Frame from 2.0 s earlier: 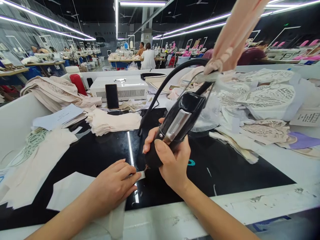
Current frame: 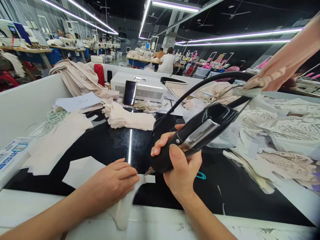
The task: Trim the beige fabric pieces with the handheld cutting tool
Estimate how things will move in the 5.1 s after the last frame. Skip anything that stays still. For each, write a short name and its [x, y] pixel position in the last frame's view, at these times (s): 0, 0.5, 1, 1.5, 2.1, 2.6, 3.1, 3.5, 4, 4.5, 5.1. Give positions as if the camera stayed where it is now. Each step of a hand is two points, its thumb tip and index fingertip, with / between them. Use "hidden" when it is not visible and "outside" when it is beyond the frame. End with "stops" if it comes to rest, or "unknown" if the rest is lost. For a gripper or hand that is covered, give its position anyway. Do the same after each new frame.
black handheld cutting tool: [196, 135] [207, 138] [207, 144] [213, 146] [227, 156] [237, 165] [232, 164] [201, 144] [189, 139] [192, 141] [182, 134]
pale beige fabric piece: [107, 187] [108, 186] [107, 186] [107, 186] [106, 177] [106, 177] [108, 178] [108, 178] [108, 178] [108, 176] [109, 174]
left hand: [135, 183]/[141, 181] [135, 184]/[141, 182] [134, 183]/[141, 180] [134, 184]/[141, 180] [114, 187]/[137, 178] [120, 185]/[135, 182] [143, 214]/[141, 185] [146, 215]/[141, 185] [145, 214]/[140, 185] [137, 209]/[135, 185] [136, 207]/[136, 185]
right hand: [168, 141]/[178, 129] [175, 141]/[185, 129] [179, 153]/[183, 135] [185, 152]/[189, 135] [182, 164]/[192, 145] [187, 175]/[196, 151] [186, 173]/[193, 148] [167, 152]/[176, 136] [155, 146]/[168, 137] [154, 148]/[167, 141] [151, 144]/[162, 129]

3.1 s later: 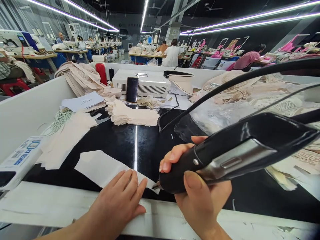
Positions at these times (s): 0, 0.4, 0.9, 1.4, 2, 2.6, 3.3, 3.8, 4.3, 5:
black handheld cutting tool: [235, 153] [202, 135] [190, 130] [192, 132] [182, 126] [174, 124] [227, 140] [229, 150] [230, 150] [232, 150]
left hand: [148, 208]/[145, 180] [151, 208]/[145, 180] [150, 207]/[145, 180] [141, 202]/[139, 179] [141, 200]/[140, 179] [140, 203]/[140, 181] [124, 171]/[134, 166] [129, 170]/[135, 165] [130, 171]/[135, 164] [136, 188]/[142, 184]
right hand: [186, 164]/[195, 140] [167, 145]/[177, 128] [155, 140]/[168, 130] [153, 141]/[168, 134] [150, 137]/[162, 122] [143, 135]/[154, 130] [181, 150]/[190, 132] [180, 161]/[189, 141] [182, 164]/[190, 142] [180, 166]/[188, 142]

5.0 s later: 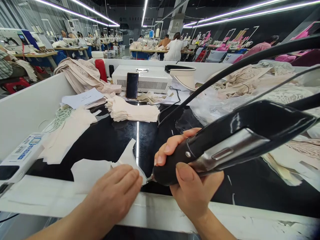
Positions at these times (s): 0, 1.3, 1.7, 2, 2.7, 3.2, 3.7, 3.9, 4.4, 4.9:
black handheld cutting tool: [231, 143] [229, 142] [218, 130] [218, 131] [206, 127] [220, 136] [220, 136] [221, 132] [210, 125] [202, 126]
pale beige fabric piece: [113, 171] [111, 170] [111, 171] [111, 171] [112, 173] [115, 178] [115, 179] [115, 178] [117, 180] [115, 182]
left hand: [135, 182]/[142, 179] [133, 184]/[143, 179] [134, 183]/[145, 178] [135, 181]/[144, 178] [137, 189]/[146, 180] [136, 190]/[137, 176] [135, 192]/[139, 178] [135, 191]/[140, 178] [137, 191]/[142, 178] [135, 179]/[135, 171]
right hand: [176, 159]/[187, 136] [175, 157]/[185, 134] [168, 142]/[179, 126] [164, 142]/[176, 127] [157, 136]/[170, 124] [162, 150]/[175, 130] [162, 150]/[176, 130] [163, 144]/[177, 128] [155, 136]/[170, 123] [151, 136]/[166, 123]

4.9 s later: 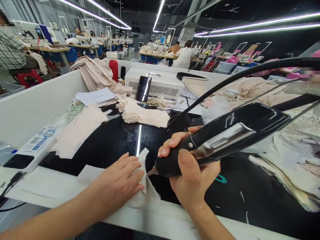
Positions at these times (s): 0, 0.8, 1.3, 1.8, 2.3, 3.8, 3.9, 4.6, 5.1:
black handheld cutting tool: [223, 139] [230, 141] [229, 139] [215, 133] [208, 129] [247, 105] stops
pale beige fabric piece: [124, 184] [126, 188] [127, 189] [127, 188] [127, 188] [137, 173] [144, 177] [145, 152] [145, 123]
left hand: [145, 184]/[144, 175] [125, 166]/[142, 171] [128, 169]/[141, 175] [130, 170]/[142, 175] [127, 168]/[142, 174] [143, 157]/[145, 163] [153, 157]/[156, 162] [131, 124]/[135, 137] [140, 106]/[134, 114]
right hand: [177, 144]/[189, 132] [180, 151]/[192, 135] [182, 147]/[192, 132] [170, 136]/[183, 128] [167, 131]/[181, 124] [163, 147]/[158, 142] [151, 140]/[141, 146] [134, 125]/[129, 135] [145, 112]/[144, 119]

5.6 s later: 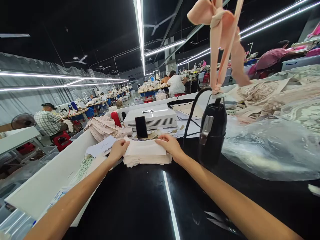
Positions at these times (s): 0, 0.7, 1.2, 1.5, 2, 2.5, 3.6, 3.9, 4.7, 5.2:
pale beige fabric piece: [145, 147] [141, 150] [144, 152] [142, 152] [142, 152] [137, 155] stops
pale beige fabric piece: [93, 180] [93, 180] [93, 180] [93, 180] [93, 180] [93, 180] [93, 181] [106, 178] [113, 200] [116, 207]
left hand: [130, 141]/[128, 141] [129, 137]/[128, 136] [140, 150]/[139, 145] [141, 152]/[140, 147] [142, 153]/[141, 147] [123, 143]/[122, 138] [105, 157]/[103, 155] [112, 160]/[113, 163] [124, 171]/[121, 182] [128, 178]/[123, 188]
right hand: [156, 137]/[157, 134] [148, 144]/[149, 138] [148, 153]/[147, 148] [149, 153]/[148, 149] [146, 157]/[141, 152] [144, 163]/[139, 156] [135, 192]/[128, 187] [125, 181]/[125, 172] [115, 209]/[125, 210] [121, 230]/[136, 227]

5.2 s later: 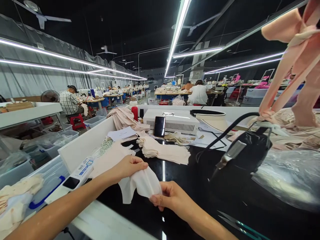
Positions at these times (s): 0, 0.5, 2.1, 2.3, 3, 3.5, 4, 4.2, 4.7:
black handheld cutting tool: [244, 155] [244, 155] [244, 155] [256, 162] [224, 156] [215, 156] [213, 157] [217, 157] [216, 156]
pale beige fabric piece: [140, 183] [146, 199] [153, 212] [157, 221] [159, 221] [160, 219] stops
left hand: [152, 164]/[143, 172] [155, 182]/[151, 190] [164, 210]/[172, 216] [172, 220]/[180, 226] [175, 202]/[174, 203] [173, 201]/[174, 204] [172, 199]/[172, 203] stops
right hand: [147, 199]/[154, 203] [161, 173]/[156, 176] unknown

